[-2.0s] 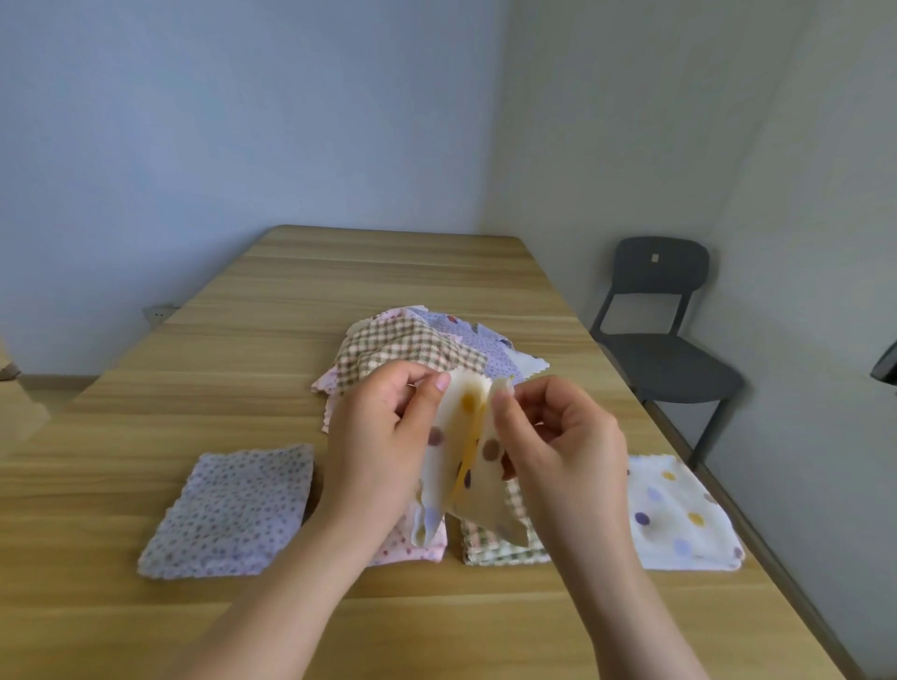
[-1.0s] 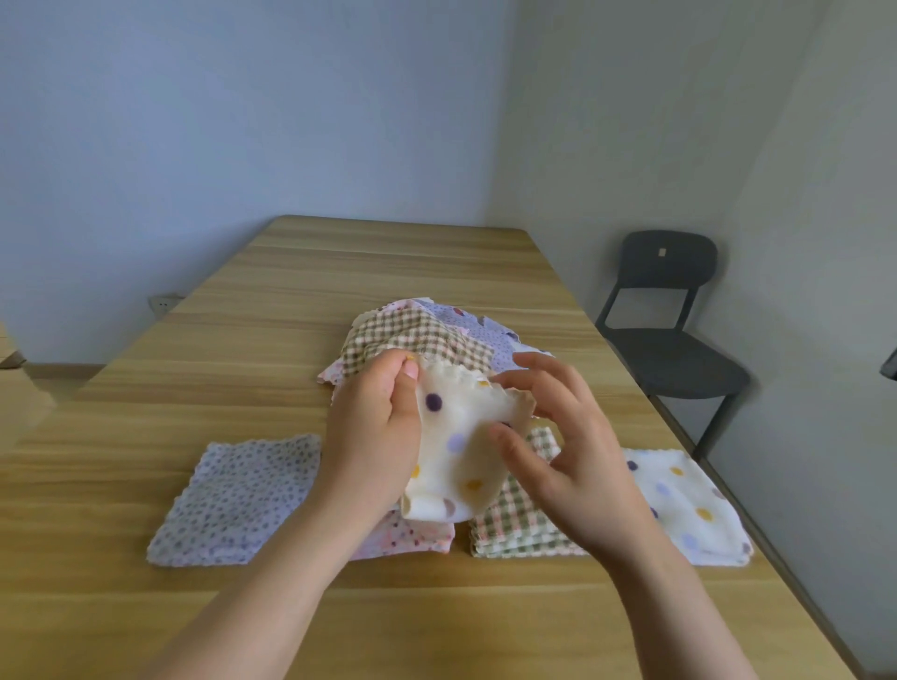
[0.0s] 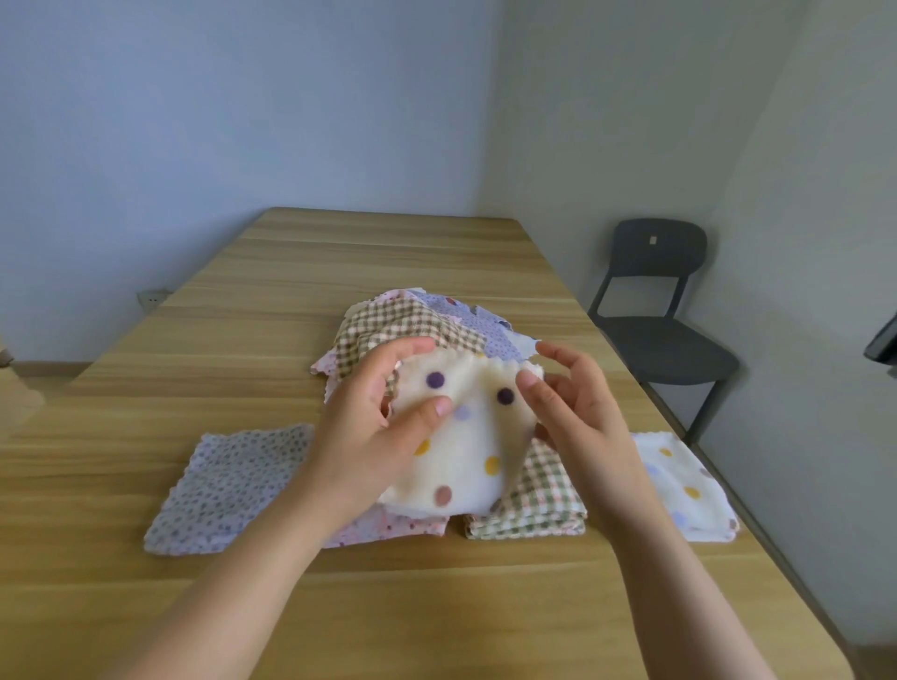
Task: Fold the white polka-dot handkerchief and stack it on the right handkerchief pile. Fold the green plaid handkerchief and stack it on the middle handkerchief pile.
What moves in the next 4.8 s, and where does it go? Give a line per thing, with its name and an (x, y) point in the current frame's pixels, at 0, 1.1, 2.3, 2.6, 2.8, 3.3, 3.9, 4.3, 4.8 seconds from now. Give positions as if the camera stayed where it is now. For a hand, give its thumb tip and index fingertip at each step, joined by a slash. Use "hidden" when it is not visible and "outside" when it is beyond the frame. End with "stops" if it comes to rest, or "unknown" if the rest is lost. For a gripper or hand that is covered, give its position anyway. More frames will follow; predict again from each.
white polka-dot handkerchief: (460, 435) (520, 396) (658, 470) (660, 469) (649, 471) stops
green plaid handkerchief: (402, 325) (402, 325) (402, 325) (402, 325) (402, 325) (439, 329) (399, 307) (463, 295) (532, 552)
left hand: (450, 400)/(440, 342) (545, 403)/(504, 310) (676, 507)/(628, 438) (669, 488)/(632, 445) (614, 421)/(599, 416) (427, 426)/(422, 400) (393, 363)/(397, 370) (461, 265)/(436, 263) (425, 336)/(428, 363)
right hand: (514, 376)/(524, 350) (536, 374)/(499, 412) (691, 432)/(709, 470) (702, 429)/(707, 445) (684, 394)/(680, 394) (477, 402)/(471, 392) (466, 358)/(463, 363) (540, 239)/(535, 261) (595, 321)/(604, 344)

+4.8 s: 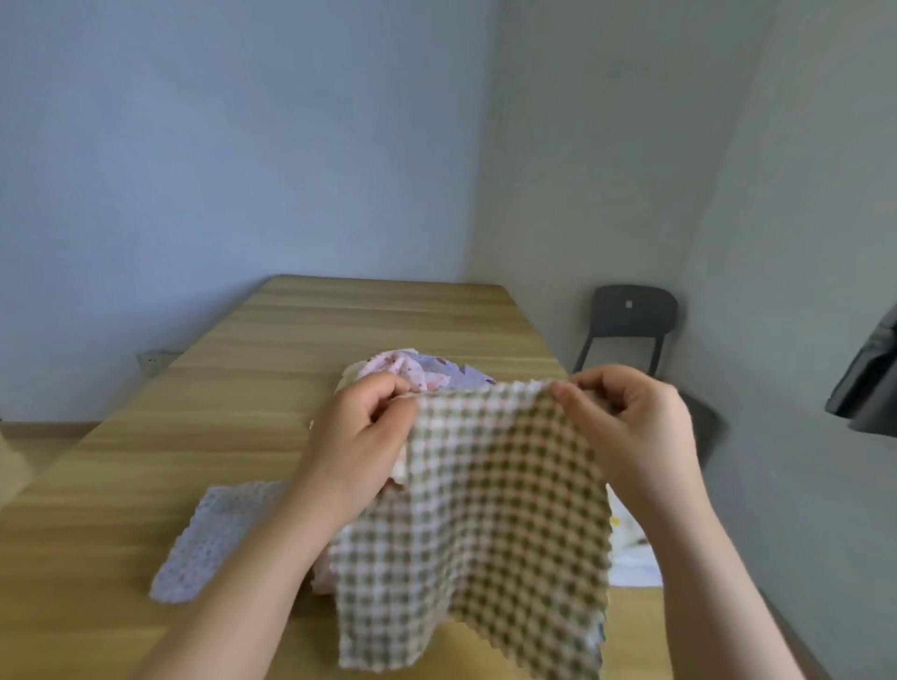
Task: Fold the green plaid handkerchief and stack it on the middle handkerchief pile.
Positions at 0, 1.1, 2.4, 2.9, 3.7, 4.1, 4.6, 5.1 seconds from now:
green plaid handkerchief: (479, 519) (463, 528) (451, 568) (440, 530) (453, 511) (464, 525) (492, 498) (513, 506)
left hand: (418, 394)/(419, 417) (426, 432)/(421, 418) (460, 428)/(455, 426) (407, 404)/(399, 393) (443, 387)/(416, 388) (483, 395)/(461, 394) (441, 470)/(430, 458) (462, 487)/(430, 466)
right hand: (555, 381)/(563, 400) (507, 458)/(502, 429) (454, 437)/(471, 448) (506, 438)/(508, 426) (535, 425)/(541, 429) (488, 407)/(488, 397) (505, 388)/(490, 386) (503, 372)/(495, 381)

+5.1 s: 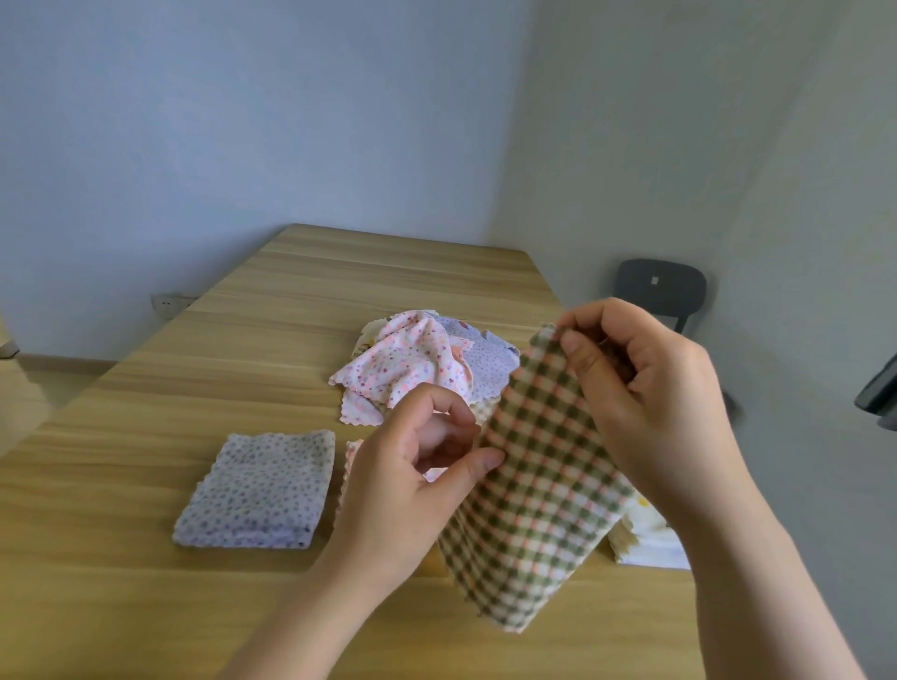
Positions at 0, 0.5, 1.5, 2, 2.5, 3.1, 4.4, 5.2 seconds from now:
green plaid handkerchief: (540, 477) (537, 476) (558, 454) (550, 457) (542, 450) (548, 462) (503, 420) (504, 437)
left hand: (506, 457)/(474, 432) (500, 469)/(490, 434) (488, 497)/(466, 504) (454, 506)/(451, 482) (422, 462)/(429, 454) (439, 474)/(432, 469) (368, 374)/(365, 349) (398, 360)/(404, 348)
right hand: (563, 338)/(555, 347) (570, 338)/(559, 347) (655, 321)/(640, 323) (663, 342)/(649, 342) (669, 357)/(654, 357) (675, 367)/(661, 367) (628, 394)/(621, 393) (591, 397)/(585, 408)

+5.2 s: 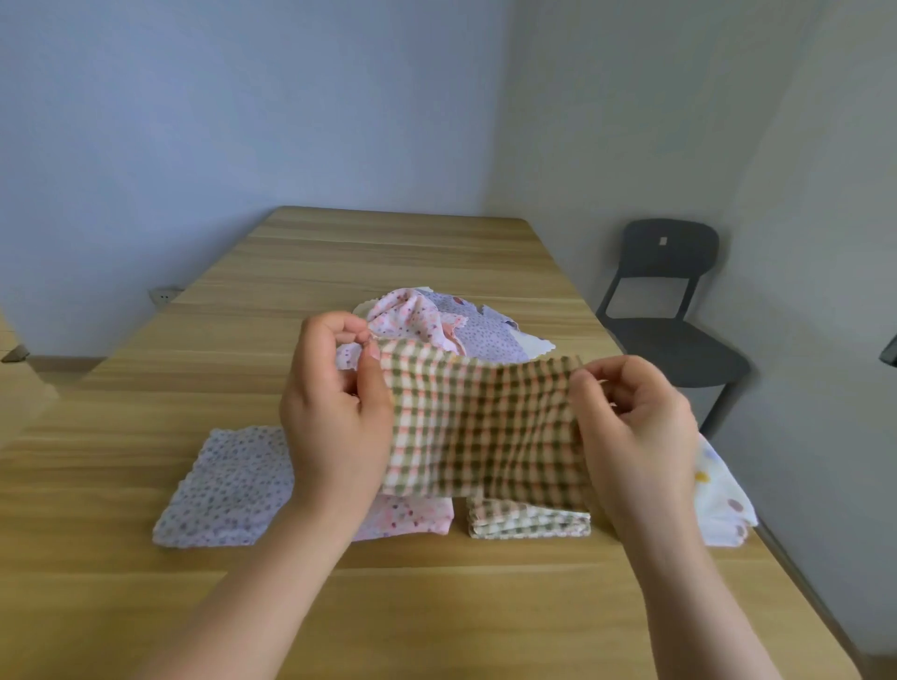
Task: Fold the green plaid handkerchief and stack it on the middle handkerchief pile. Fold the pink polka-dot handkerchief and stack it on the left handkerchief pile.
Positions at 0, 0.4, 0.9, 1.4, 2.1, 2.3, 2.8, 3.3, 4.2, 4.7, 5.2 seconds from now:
green plaid handkerchief: (481, 425) (465, 424) (468, 431) (458, 417) (502, 427) (519, 441) (520, 463) (525, 477) stops
pink polka-dot handkerchief: (406, 320) (406, 320) (406, 320) (406, 320) (406, 320) (406, 320) (406, 320) (406, 320) (389, 316) (392, 275) (464, 287)
left hand: (365, 345)/(368, 332) (443, 357)/(424, 333) (462, 367)/(425, 339) (417, 364)/(423, 357) (462, 400)/(451, 354) (482, 417)/(468, 380) (490, 439)/(474, 409) (486, 405)/(473, 406) (395, 394)/(399, 394) (399, 339)/(400, 337) (379, 225)/(396, 231)
right hand: (582, 374)/(575, 387) (494, 378)/(493, 393) (497, 394)/(458, 372) (518, 380)/(480, 407) (552, 374)/(564, 425) (559, 384)/(562, 417) (555, 417)/(562, 447) (559, 405)/(567, 391) (418, 406)/(420, 397) (457, 307)/(453, 321) (605, 189)/(593, 208)

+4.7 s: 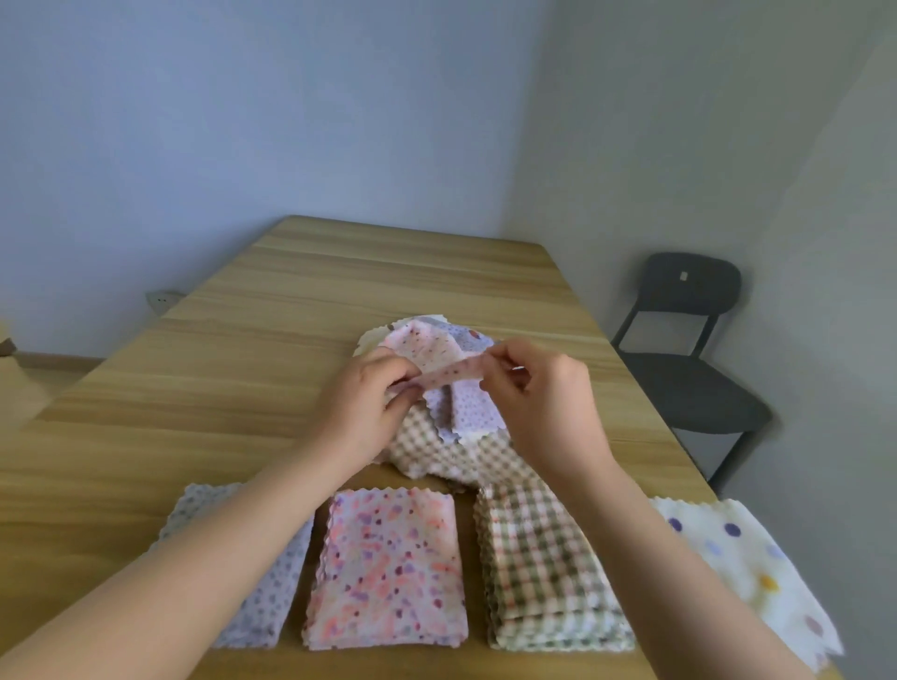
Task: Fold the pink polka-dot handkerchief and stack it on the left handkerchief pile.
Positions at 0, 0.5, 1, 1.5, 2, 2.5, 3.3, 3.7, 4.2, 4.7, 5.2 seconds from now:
pink polka-dot handkerchief: (435, 358) (667, 544) hidden hidden hidden hidden hidden hidden hidden hidden hidden
left hand: (415, 387)/(416, 385) (410, 271)/(434, 281) (409, 369)/(408, 360) (457, 392)/(473, 408) (468, 416)/(502, 440) (540, 432)/(575, 448) (536, 455)/(581, 457) (552, 456)/(563, 465) (449, 398)/(464, 424) (531, 442)/(531, 427) (539, 509)/(500, 503)
right hand: (489, 360)/(482, 376) (722, 250)/(701, 273) (799, 354)/(779, 389) (699, 411)/(753, 489) (633, 460)/(569, 458) (607, 496)/(629, 486) (591, 517)/(605, 482) (583, 511)/(600, 475) (648, 511)/(658, 505) (646, 488)/(640, 446) (611, 451)/(607, 466)

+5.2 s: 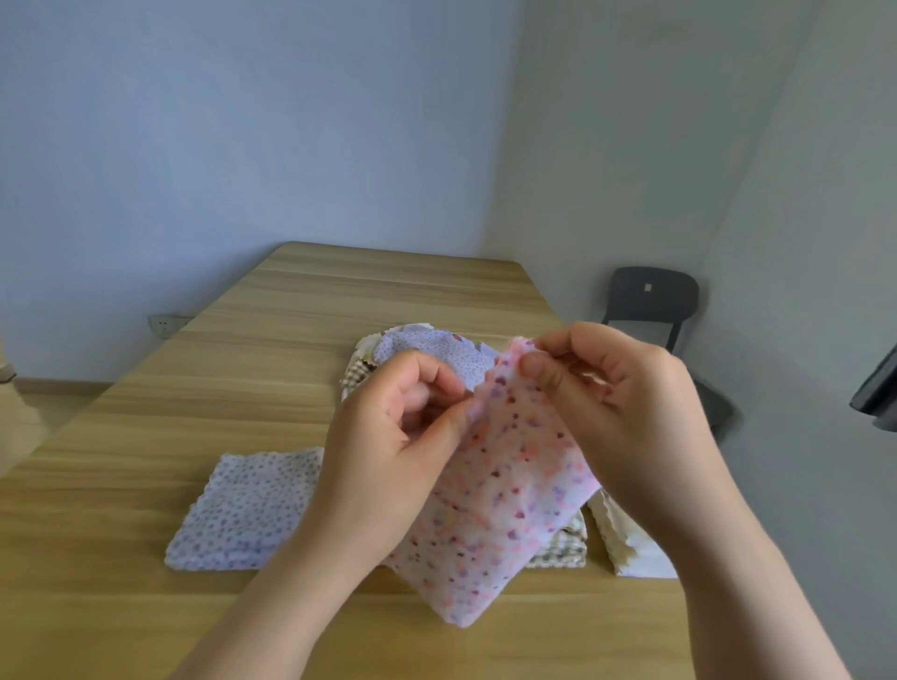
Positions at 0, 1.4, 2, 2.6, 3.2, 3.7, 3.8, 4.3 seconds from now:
pink polka-dot handkerchief: (498, 484) (543, 433) (546, 445) (526, 419) (517, 444) (493, 458) (491, 461) (462, 472)
left hand: (486, 401)/(463, 400) (468, 499)/(455, 482) (433, 485)/(424, 520) (384, 437)/(389, 444) (387, 420)/(395, 425) (362, 396)/(368, 418) (367, 394)/(365, 414) (435, 409)/(429, 423)
right hand: (525, 364)/(523, 372) (571, 301)/(572, 317) (619, 315)/(612, 334) (645, 346)/(632, 367) (659, 375)/(647, 390) (624, 395)/(611, 412) (620, 400)/(609, 421) (495, 431)/(492, 453)

